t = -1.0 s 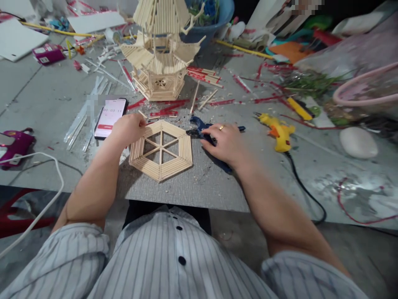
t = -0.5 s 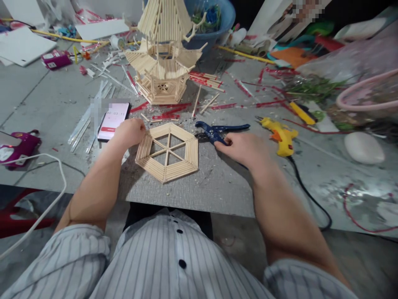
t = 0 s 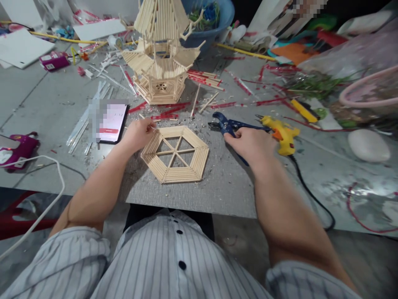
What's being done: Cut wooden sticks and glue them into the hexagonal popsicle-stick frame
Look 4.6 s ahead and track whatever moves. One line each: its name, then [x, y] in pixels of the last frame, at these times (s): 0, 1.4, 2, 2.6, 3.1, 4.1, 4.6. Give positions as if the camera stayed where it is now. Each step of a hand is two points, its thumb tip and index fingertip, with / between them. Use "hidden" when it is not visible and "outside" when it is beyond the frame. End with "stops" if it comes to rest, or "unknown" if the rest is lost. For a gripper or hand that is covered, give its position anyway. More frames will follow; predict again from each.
long wooden stick: [208, 102] [208, 102] [208, 102] [208, 102] [204, 113] [192, 139] [190, 146]
left hand: [150, 131]/[153, 129] [176, 153]/[177, 134] [175, 153]/[177, 134] [171, 144]/[173, 131] [164, 136]/[164, 128] [178, 142]/[175, 147] [180, 153]/[177, 158]
right hand: [225, 135]/[233, 141] [189, 157]/[187, 139] [191, 153]/[186, 145] [197, 124]/[191, 122] [202, 107]/[199, 110] [208, 124]/[211, 123] [201, 134]/[207, 130]

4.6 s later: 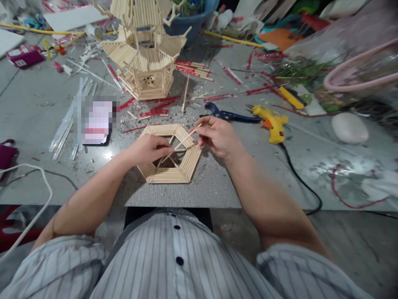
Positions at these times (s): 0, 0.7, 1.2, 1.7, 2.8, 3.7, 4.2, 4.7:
long wooden stick: [182, 143] [174, 126] [166, 107] [124, 99] [138, 104] [140, 122] [139, 123] [139, 108]
left hand: [172, 151]/[170, 156] [162, 143]/[159, 149] [158, 130]/[156, 135] [131, 106]/[132, 113] [143, 116]/[141, 121] [137, 132]/[134, 135] [139, 132]/[136, 134] [140, 119]/[137, 125]
right hand: [193, 130]/[198, 125] [191, 141]/[187, 137] [191, 141]/[187, 141] [193, 135]/[190, 136] [194, 136]/[190, 135] [190, 137]/[193, 143] [188, 139]/[196, 147] [188, 140]/[197, 153]

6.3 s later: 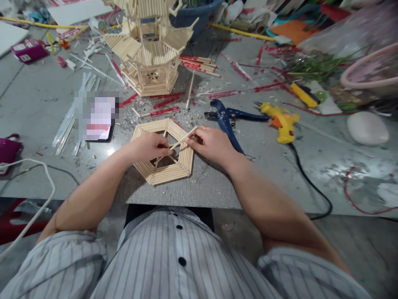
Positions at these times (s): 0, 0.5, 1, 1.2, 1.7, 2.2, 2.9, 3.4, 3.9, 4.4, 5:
long wooden stick: [179, 142] [184, 147] [184, 151] [184, 153] [186, 156] [188, 157] [189, 158] [191, 161] [189, 161] stops
left hand: [170, 152]/[166, 157] [171, 156]/[169, 161] [174, 159]/[173, 161] [173, 161]/[174, 162] [172, 163]/[170, 162] [175, 163]/[171, 165] [175, 163]/[172, 165] [176, 164]/[172, 166] [176, 165]/[171, 165] [176, 164]/[171, 165] [173, 163]/[174, 165]
right hand: [187, 142]/[189, 142] [211, 123]/[207, 121] [218, 131]/[233, 135] [218, 129]/[231, 132] [219, 128]/[230, 131] [218, 126]/[228, 131] [219, 126]/[229, 131] [219, 126]/[229, 131] [194, 155]/[195, 150] [191, 161]/[191, 162] [191, 161]/[189, 162]

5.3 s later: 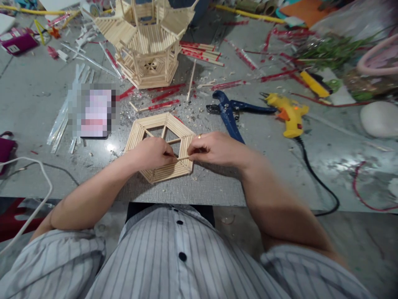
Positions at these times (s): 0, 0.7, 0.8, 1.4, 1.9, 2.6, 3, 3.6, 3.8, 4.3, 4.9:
blue cutting pliers: [226, 106] [227, 106] [226, 106] [252, 60] [237, 77] [237, 79] [260, 75] [190, 120] [187, 124] stops
long wooden stick: [187, 157] [193, 141] [190, 126] [165, 88] [172, 97] [188, 112] [164, 86] [180, 101] [184, 106] stops
left hand: [174, 159]/[173, 161] [174, 149]/[172, 155] [173, 141]/[169, 147] [160, 116]/[159, 117] [167, 120]/[165, 123] [178, 134]/[180, 135] [161, 112]/[161, 117] [166, 123]/[166, 127] [164, 127]/[163, 134] stops
right hand: [191, 157]/[190, 159] [219, 127]/[232, 129] [220, 123]/[230, 126] [228, 113]/[236, 113] [213, 128]/[216, 129] [219, 130]/[200, 126] [228, 112]/[239, 85] [198, 135]/[195, 109] [193, 138]/[190, 114] [194, 140]/[188, 118] [193, 140]/[188, 119]

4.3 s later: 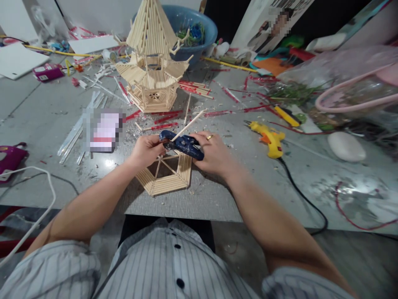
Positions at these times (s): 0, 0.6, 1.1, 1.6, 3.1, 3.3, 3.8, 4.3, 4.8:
blue cutting pliers: [185, 144] [184, 144] [184, 145] [183, 144] [177, 137] [178, 135] [205, 119] [241, 106] [243, 107]
long wooden stick: [184, 128] [185, 128] [187, 131] [184, 125] [172, 120] [185, 109] stops
left hand: [165, 147]/[164, 152] [167, 146]/[167, 151] [167, 145]/[166, 150] [166, 147]/[165, 151] [161, 136]/[161, 141] [161, 136]/[160, 142] [166, 143]/[166, 146] stops
right hand: [192, 157]/[187, 138] [191, 157]/[187, 138] [193, 158]/[187, 141] [192, 158]/[187, 143] [175, 147]/[186, 152] [175, 144]/[187, 153] [197, 133]/[213, 119] [225, 130]/[226, 113] [226, 136]/[223, 120]

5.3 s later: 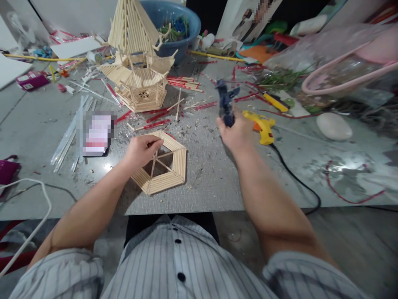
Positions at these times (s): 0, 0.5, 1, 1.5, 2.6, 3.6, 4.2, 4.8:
blue cutting pliers: [225, 101] [209, 119] [203, 120] [202, 124] stops
short wooden stick piece: [158, 142] [166, 154] [167, 154] [169, 165] [169, 171] stops
left hand: [160, 142]/[161, 148] [166, 154]/[167, 159] [168, 156]/[168, 160] [168, 170]/[168, 171] [167, 174]/[166, 177] stops
right hand: [217, 121]/[221, 113] [208, 129]/[220, 115] [205, 129]/[207, 120] [178, 157]/[174, 156] [178, 161]/[174, 158] stops

